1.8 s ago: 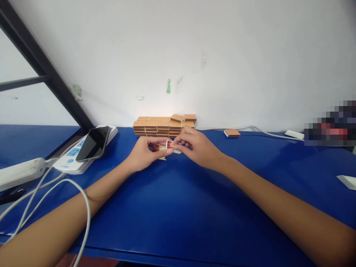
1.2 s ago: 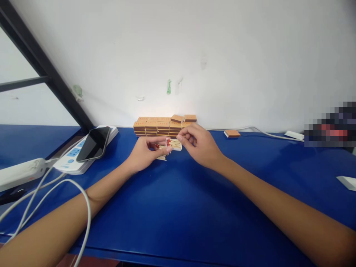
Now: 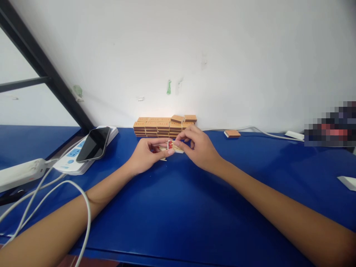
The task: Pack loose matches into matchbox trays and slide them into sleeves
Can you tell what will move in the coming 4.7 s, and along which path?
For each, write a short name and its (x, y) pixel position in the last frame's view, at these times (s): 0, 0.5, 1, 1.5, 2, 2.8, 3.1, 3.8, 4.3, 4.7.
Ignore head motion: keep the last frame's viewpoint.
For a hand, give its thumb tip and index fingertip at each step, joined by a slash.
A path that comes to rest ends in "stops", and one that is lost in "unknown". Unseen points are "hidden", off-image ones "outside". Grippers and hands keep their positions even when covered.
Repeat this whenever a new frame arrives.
orange matchbox sleeve: (232, 134) (232, 134) (232, 134) (232, 134) (232, 134) hidden hidden (197, 152) (197, 148) (198, 147)
left hand: (176, 152)/(174, 142) (175, 151)/(173, 142) (175, 151)/(173, 142) (175, 152)/(174, 142) (175, 150)/(174, 141) (173, 148)/(169, 137) (174, 150)/(171, 139) (180, 155)/(177, 143) stops
right hand: (176, 141)/(177, 143) (178, 141)/(179, 143) (175, 144)/(180, 144) (176, 143)/(180, 145) (176, 141)/(177, 145) (210, 129)/(207, 129) unknown

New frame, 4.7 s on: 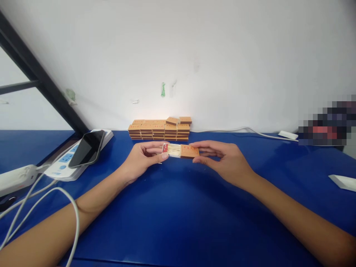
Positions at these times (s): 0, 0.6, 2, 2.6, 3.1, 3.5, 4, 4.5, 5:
white matchbox tray filled with matches: (172, 150) (171, 149) (172, 150) (172, 156) (167, 179) (167, 188) (165, 174) hidden hidden
orange matchbox sleeve: (190, 151) (190, 150) (191, 150) (187, 156) (179, 176) (179, 180) (178, 177) (184, 122) (185, 122)
left hand: (171, 156)/(169, 144) (170, 154)/(168, 143) (170, 155)/(170, 145) (174, 163)/(174, 150) (175, 199)/(179, 169) (170, 177)/(192, 168) (176, 184)/(190, 167) (162, 147)/(162, 140) (166, 123)/(164, 118)
right hand: (192, 160)/(190, 147) (192, 159)/(191, 146) (193, 159)/(195, 147) (189, 166)/(191, 153) (182, 187)/(182, 166) (179, 195)/(182, 169) (177, 191)/(177, 169) (186, 127)/(186, 123) (182, 127)/(188, 122)

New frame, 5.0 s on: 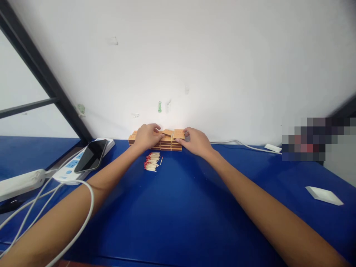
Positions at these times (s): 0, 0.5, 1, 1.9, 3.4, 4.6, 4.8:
white matchbox tray: (324, 195) (324, 195) (324, 195) hidden (153, 147) (172, 177) (172, 178)
small bunch of red-tipped matches: hidden hidden hidden hidden (151, 172) (185, 163) (185, 164)
left hand: (162, 134)/(161, 130) (169, 134)/(166, 132) (160, 129)/(161, 127) (164, 170)/(170, 165) (149, 153)/(149, 146) (166, 182)/(169, 172) (166, 184)/(168, 173)

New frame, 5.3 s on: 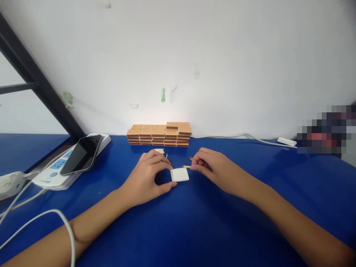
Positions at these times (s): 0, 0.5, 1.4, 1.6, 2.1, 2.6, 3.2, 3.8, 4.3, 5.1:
white matchbox tray: (180, 174) (178, 170) (181, 175) (178, 179) (179, 181) (156, 141) (157, 144) (158, 146) (158, 147) (155, 141)
small bunch of red-tipped matches: (189, 165) (193, 159) (181, 178) (180, 180) (180, 184) hidden hidden hidden hidden hidden
left hand: (175, 182)/(175, 172) (173, 178)/(172, 168) (177, 181)/(176, 172) (179, 186)/(177, 177) (178, 188)/(178, 178) (153, 148)/(151, 143) (153, 150)/(151, 145) (155, 152)/(152, 148) (155, 153)/(152, 149) (152, 148)/(149, 143)
right hand: (193, 164)/(195, 169) (197, 160)/(199, 161) (185, 172)/(185, 175) (179, 184)/(181, 187) (179, 182)/(182, 186) (168, 167)/(168, 168) (159, 169)/(159, 170) (159, 169)/(158, 169) (168, 157)/(168, 159) (168, 156)/(171, 158)

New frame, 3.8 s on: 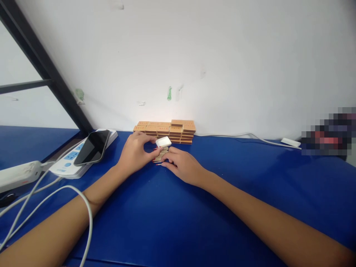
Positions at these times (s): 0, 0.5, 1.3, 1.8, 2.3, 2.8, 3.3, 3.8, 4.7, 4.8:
white matchbox tray: (164, 142) (163, 143) (160, 138) (160, 139) (161, 138) (161, 139) (161, 140) (170, 149) (163, 142) (163, 142)
small bunch of red-tipped matches: hidden hidden hidden hidden (158, 163) (157, 164) (158, 165) (170, 150) hidden hidden
left hand: (160, 147)/(158, 143) (160, 149)/(158, 144) (157, 144)/(155, 139) (158, 144)/(155, 140) (158, 144)/(156, 139) (157, 144)/(155, 139) (157, 146)/(155, 140) (165, 154)/(164, 147) (158, 147)/(158, 142) (158, 147)/(158, 142)
right hand: (164, 163)/(162, 164) (172, 153)/(173, 155) (172, 152)/(175, 154) (178, 152)/(180, 158) (168, 160)/(169, 163) (162, 163)/(163, 166) (163, 163)/(165, 165) (175, 146)/(175, 148) (166, 162)/(164, 165) (166, 162)/(166, 165)

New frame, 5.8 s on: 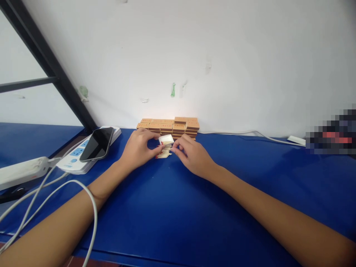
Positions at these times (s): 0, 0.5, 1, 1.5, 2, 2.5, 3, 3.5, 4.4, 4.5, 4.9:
white matchbox tray: (166, 139) (165, 140) (165, 140) (165, 140) (172, 147) (164, 137) (164, 138) (172, 147) (163, 138) stops
small bunch of red-tipped matches: hidden hidden (162, 160) (161, 161) (172, 147) hidden hidden hidden hidden hidden hidden
small bunch of red-tipped matches: hidden hidden hidden hidden hidden hidden (163, 161) (172, 147) hidden hidden hidden
left hand: (163, 145)/(161, 140) (162, 145)/(160, 141) (160, 146)/(159, 141) (161, 146)/(159, 141) (168, 152)/(168, 145) (160, 143)/(159, 138) (160, 144)/(159, 138) (168, 151)/(167, 145) (161, 143)/(158, 139) stops
right hand: (173, 148)/(175, 151) (166, 157)/(167, 158) (168, 159)/(168, 161) (167, 160)/(168, 163) (177, 145)/(177, 146) (167, 159)/(165, 160) (168, 158)/(169, 161) (177, 144)/(177, 146) (169, 160)/(165, 161) (168, 161)/(165, 162) (167, 164)/(169, 166)

